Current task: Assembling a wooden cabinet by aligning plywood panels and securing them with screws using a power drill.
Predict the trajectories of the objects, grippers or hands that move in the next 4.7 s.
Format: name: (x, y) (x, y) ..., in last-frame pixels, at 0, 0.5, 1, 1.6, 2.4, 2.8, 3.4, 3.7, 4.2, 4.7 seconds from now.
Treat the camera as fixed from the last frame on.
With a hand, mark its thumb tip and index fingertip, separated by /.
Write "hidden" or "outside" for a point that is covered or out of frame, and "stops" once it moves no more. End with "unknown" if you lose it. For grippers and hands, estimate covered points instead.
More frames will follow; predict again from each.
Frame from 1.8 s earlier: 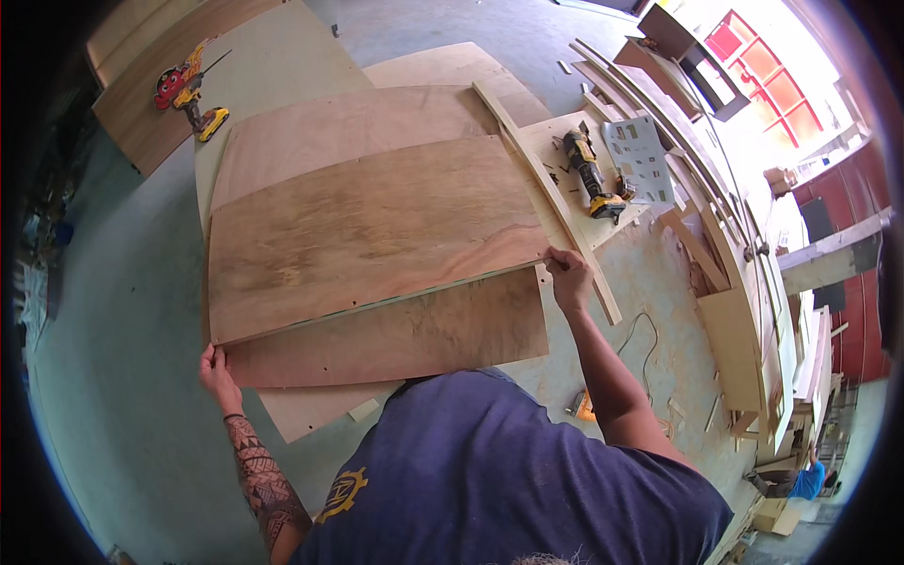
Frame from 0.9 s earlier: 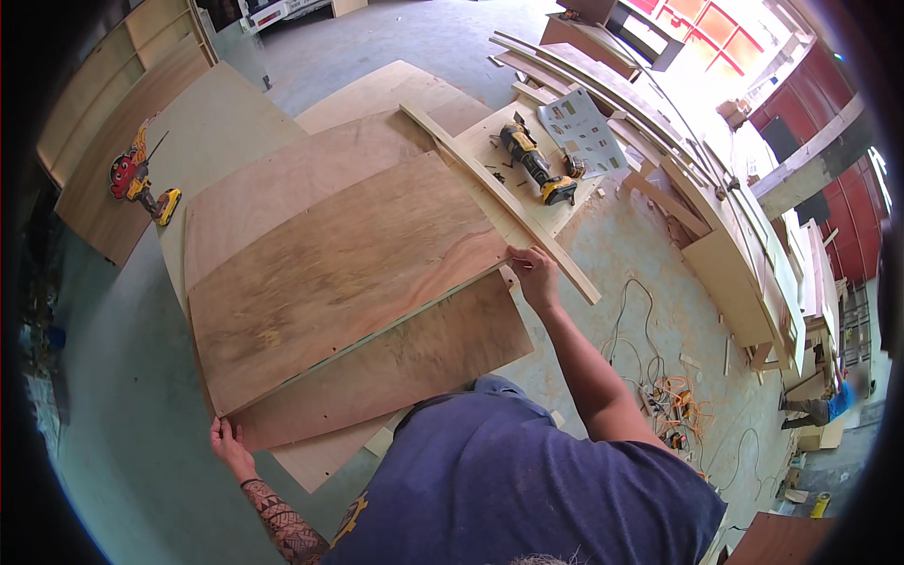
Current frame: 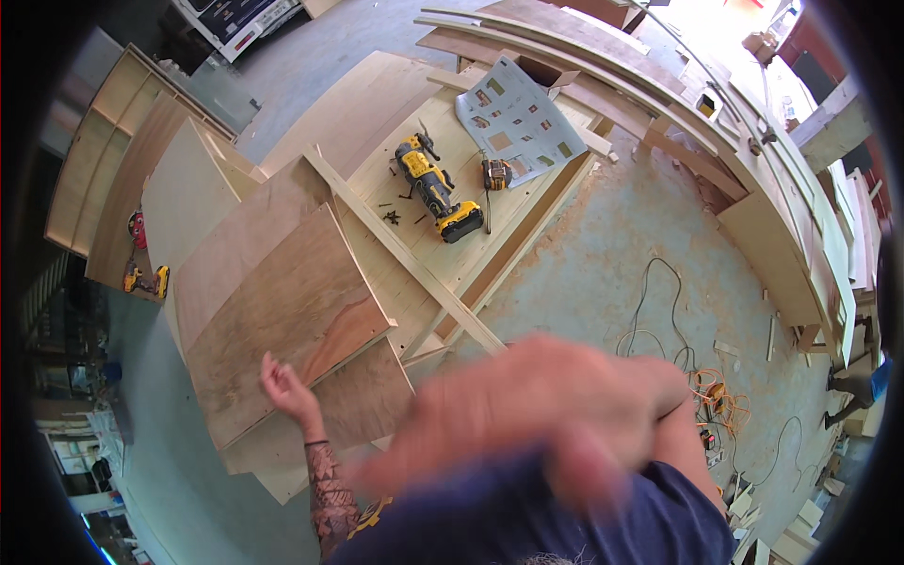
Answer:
handful of small black screws: (391, 218) (391, 218) (391, 218) (390, 204) (447, 326) (399, 471) (251, 422) (253, 441) (254, 490) (292, 518)
left hand: (285, 369)/(268, 358) (384, 341)/(383, 329) (416, 271)/(402, 245) (399, 210)/(397, 211) (458, 328)/(451, 323) (395, 490)/(385, 479) (266, 499)/(266, 493) (231, 467)/(231, 460) (199, 442)/(202, 435) (181, 387)/(184, 383)
right hand: (587, 465)/(394, 470) (704, 350)/(595, 297) (530, 308)/(532, 281) (567, 289)/(558, 272) (517, 315)/(496, 325) (401, 440)/(406, 455) (235, 401)/(242, 418) (248, 416)/(243, 429) (257, 480)/(251, 475) (295, 508)/(298, 506)

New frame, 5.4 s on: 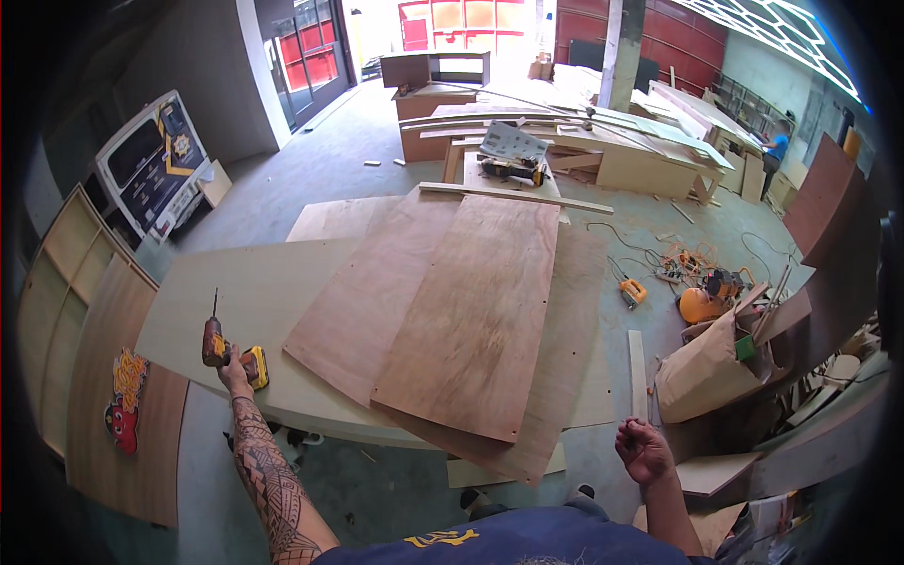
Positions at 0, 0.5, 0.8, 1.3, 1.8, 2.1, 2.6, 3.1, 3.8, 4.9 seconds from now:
red and yellow cordless drill: (229, 356) (271, 416) (480, 448) (648, 449) (620, 381) (639, 308) (643, 226) (588, 187) (579, 153) (571, 158)
handful of small black screws: (634, 444) (640, 440) (638, 399) (633, 394) (621, 329) (619, 289) (598, 245) (556, 239) (555, 240) hidden
left hand: (235, 344)/(227, 343) (266, 396)/(265, 391) (463, 446)/(450, 429) (614, 467)/(600, 455) (602, 400)/(589, 395) (616, 337)/(606, 338) (620, 267)/(612, 272) (568, 225)/(559, 231) (562, 194)/(552, 198) (566, 187)/(547, 191)
right hand: (635, 426)/(634, 420) (644, 420)/(640, 419) (643, 378)/(635, 377) (631, 378)/(624, 383) (618, 312)/(614, 316) (614, 274)/(610, 278) (593, 235)/(589, 238) (549, 227)/(546, 227) (545, 230)/(546, 232) (553, 230)/(551, 230)

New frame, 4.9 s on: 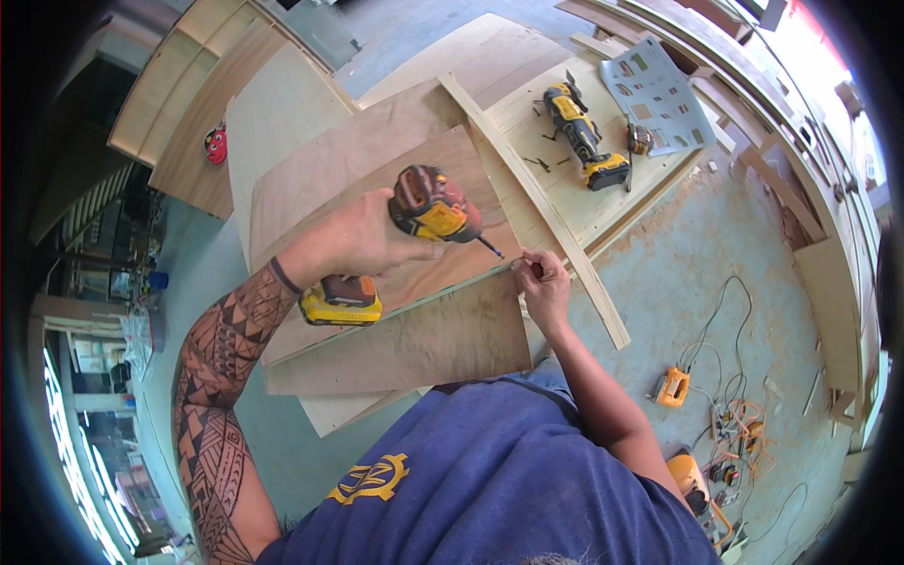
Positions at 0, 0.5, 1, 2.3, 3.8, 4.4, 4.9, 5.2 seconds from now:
red and yellow cordless drill: (403, 233) (421, 222) (424, 236) (330, 380) (257, 444) (216, 402) (210, 393) (210, 384)
handful of small black screws: hidden hidden hidden (516, 263) (290, 372) (283, 374) hidden hidden
left hand: (432, 256)/(424, 228) (447, 247)/(435, 221) (449, 255)/(432, 229) (353, 380)/(349, 371) (263, 436)/(262, 434) (225, 398)/(226, 400) (220, 390)/(220, 393) (220, 383)/(218, 390)
right hand: (519, 262)/(522, 256) (518, 251)/(518, 257) (516, 254)/(518, 260) (516, 251)/(508, 236) (282, 360)/(281, 364) (277, 361)/(274, 363) (281, 352)/(280, 351) (290, 359)/(275, 346)

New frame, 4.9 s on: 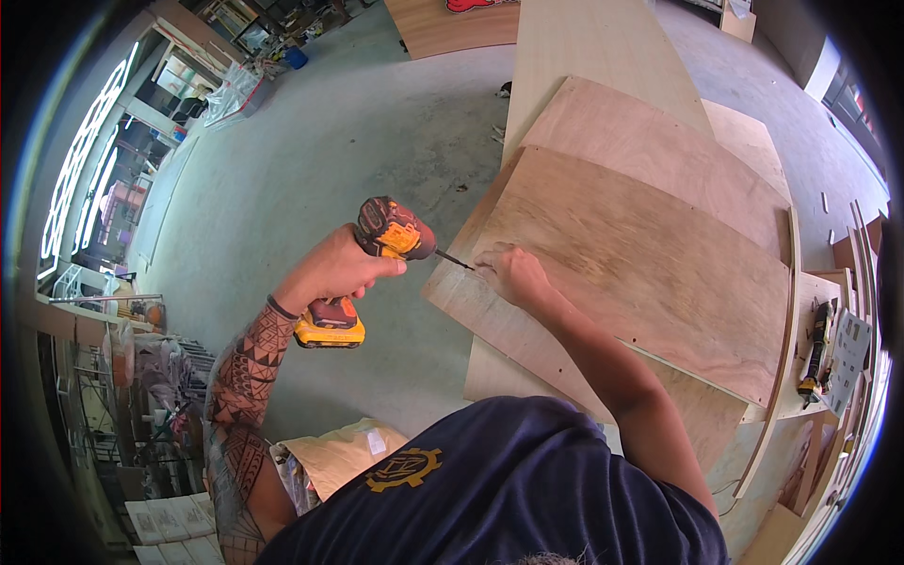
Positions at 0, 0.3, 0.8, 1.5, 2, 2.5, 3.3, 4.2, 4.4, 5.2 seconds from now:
red and yellow cordless drill: (374, 254) (389, 245) (405, 240) (415, 238) (401, 238) (404, 235) (411, 244) (525, 408) (525, 436) (516, 422)
left hand: (401, 267)/(388, 266) (414, 260)/(391, 261) (428, 257)/(408, 249) (429, 260)/(406, 256) (423, 255)/(402, 249) (423, 256)/(400, 254) (432, 260)/(412, 262) (539, 423)/(538, 402) (545, 450)/(534, 428) (537, 441)/(527, 414)
right hand: (487, 270)/(483, 265) (486, 283)/(476, 252) (486, 290)/(470, 256) (485, 293)/(475, 270) (493, 296)/(485, 246) (499, 298)/(499, 250) (545, 252)/(536, 236) (642, 373)/(638, 365) (640, 373)/(633, 361) (636, 377)/(637, 356)

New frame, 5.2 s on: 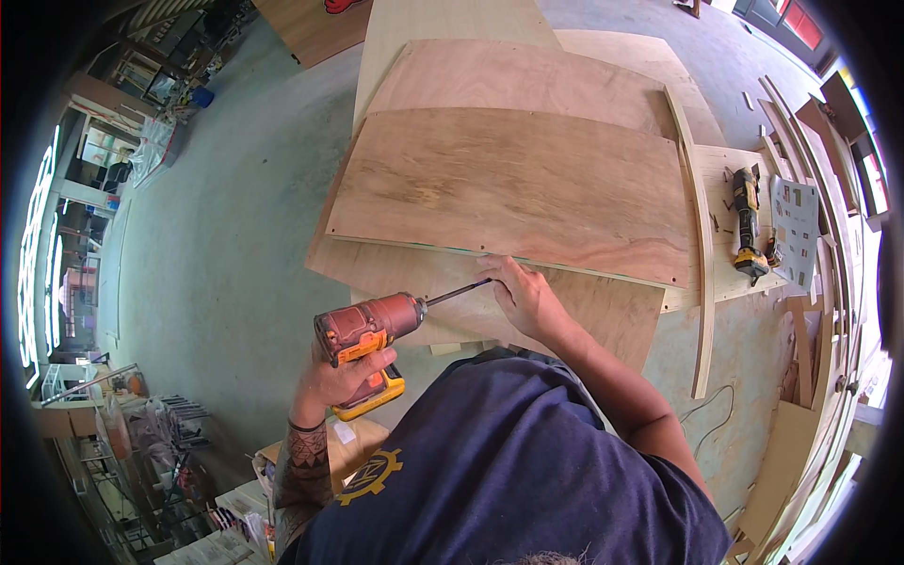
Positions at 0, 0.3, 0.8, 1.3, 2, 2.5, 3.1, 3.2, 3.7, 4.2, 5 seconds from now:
brown plywood panel with screw holes: (511, 186) (511, 186) (511, 186) (511, 186) (511, 186) (523, 192) (567, 196) (586, 185) (549, 170) (544, 168) (473, 141)
red and yellow cordless drill: (367, 342) (356, 314) (390, 217) (409, 199) (379, 234) (317, 324) (338, 238) (349, 193) (313, 210) (340, 255) (416, 245)
left hand: (389, 356)/(381, 335) (386, 323)/(375, 295) (420, 239)/(404, 223) (431, 226)/(415, 216) (397, 254)/(385, 243) (324, 312)/(329, 312) (361, 219)/(361, 228) (377, 181)/(377, 192) (316, 198)/(321, 188) (341, 241)/(342, 231) (431, 247)/(440, 246)
right hand: (501, 283)/(489, 261) (491, 268)/(475, 244) (496, 246)/(481, 220) (563, 222)/(566, 187) (626, 224)/(624, 207) (675, 237)/(680, 261) (718, 309)/(710, 311) (694, 314)/(686, 323) (529, 289)/(536, 279) (590, 221)/(604, 242) (520, 273)/(521, 263)

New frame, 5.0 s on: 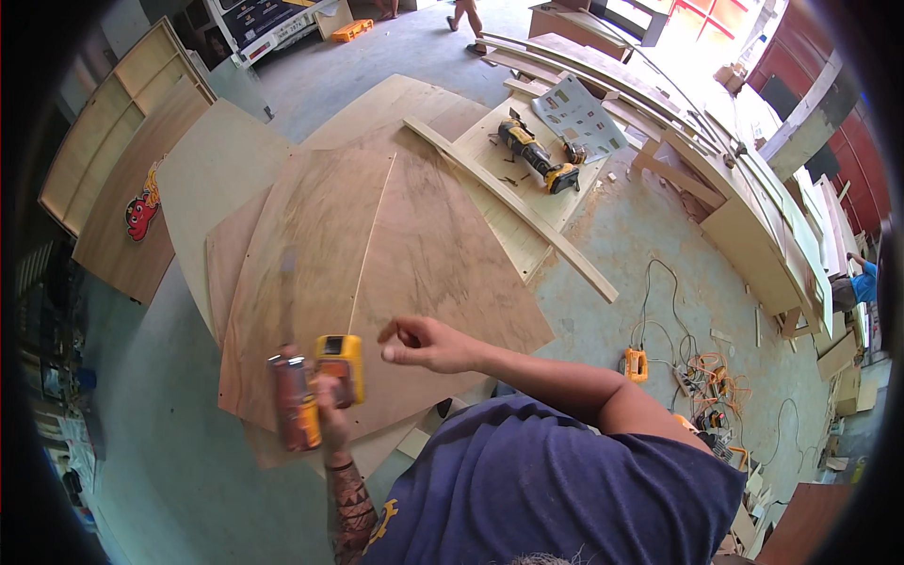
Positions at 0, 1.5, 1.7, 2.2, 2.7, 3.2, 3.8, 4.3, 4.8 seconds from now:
brown plywood panel with screw holes: (304, 290) (304, 290) (304, 290) (304, 290) (305, 293) (304, 300) (337, 297) (338, 315) (342, 307)
red and yellow cordless drill: (311, 391) (539, 195) (540, 201) (554, 185) stops
long pale wooden strip: (511, 202) (415, 224) (406, 282) (405, 311) (392, 334) (397, 335) (384, 354) hidden hidden
left hand: (324, 384)/(330, 379) (402, 298)/(390, 280) (378, 370)/(371, 352) (313, 378)/(291, 373) (263, 407)/(254, 416) (227, 419)/(230, 418) (230, 418)/(230, 417) (249, 443)/(247, 441) (286, 465)/(289, 474)
right hand: (390, 352)/(390, 343) (535, 136)/(540, 148) (545, 138)/(541, 150) (548, 213)/(551, 196) (439, 280)/(428, 266) (441, 295)/(429, 284) (440, 293)/(437, 279) (463, 208)/(468, 214) (474, 216)/(482, 227)

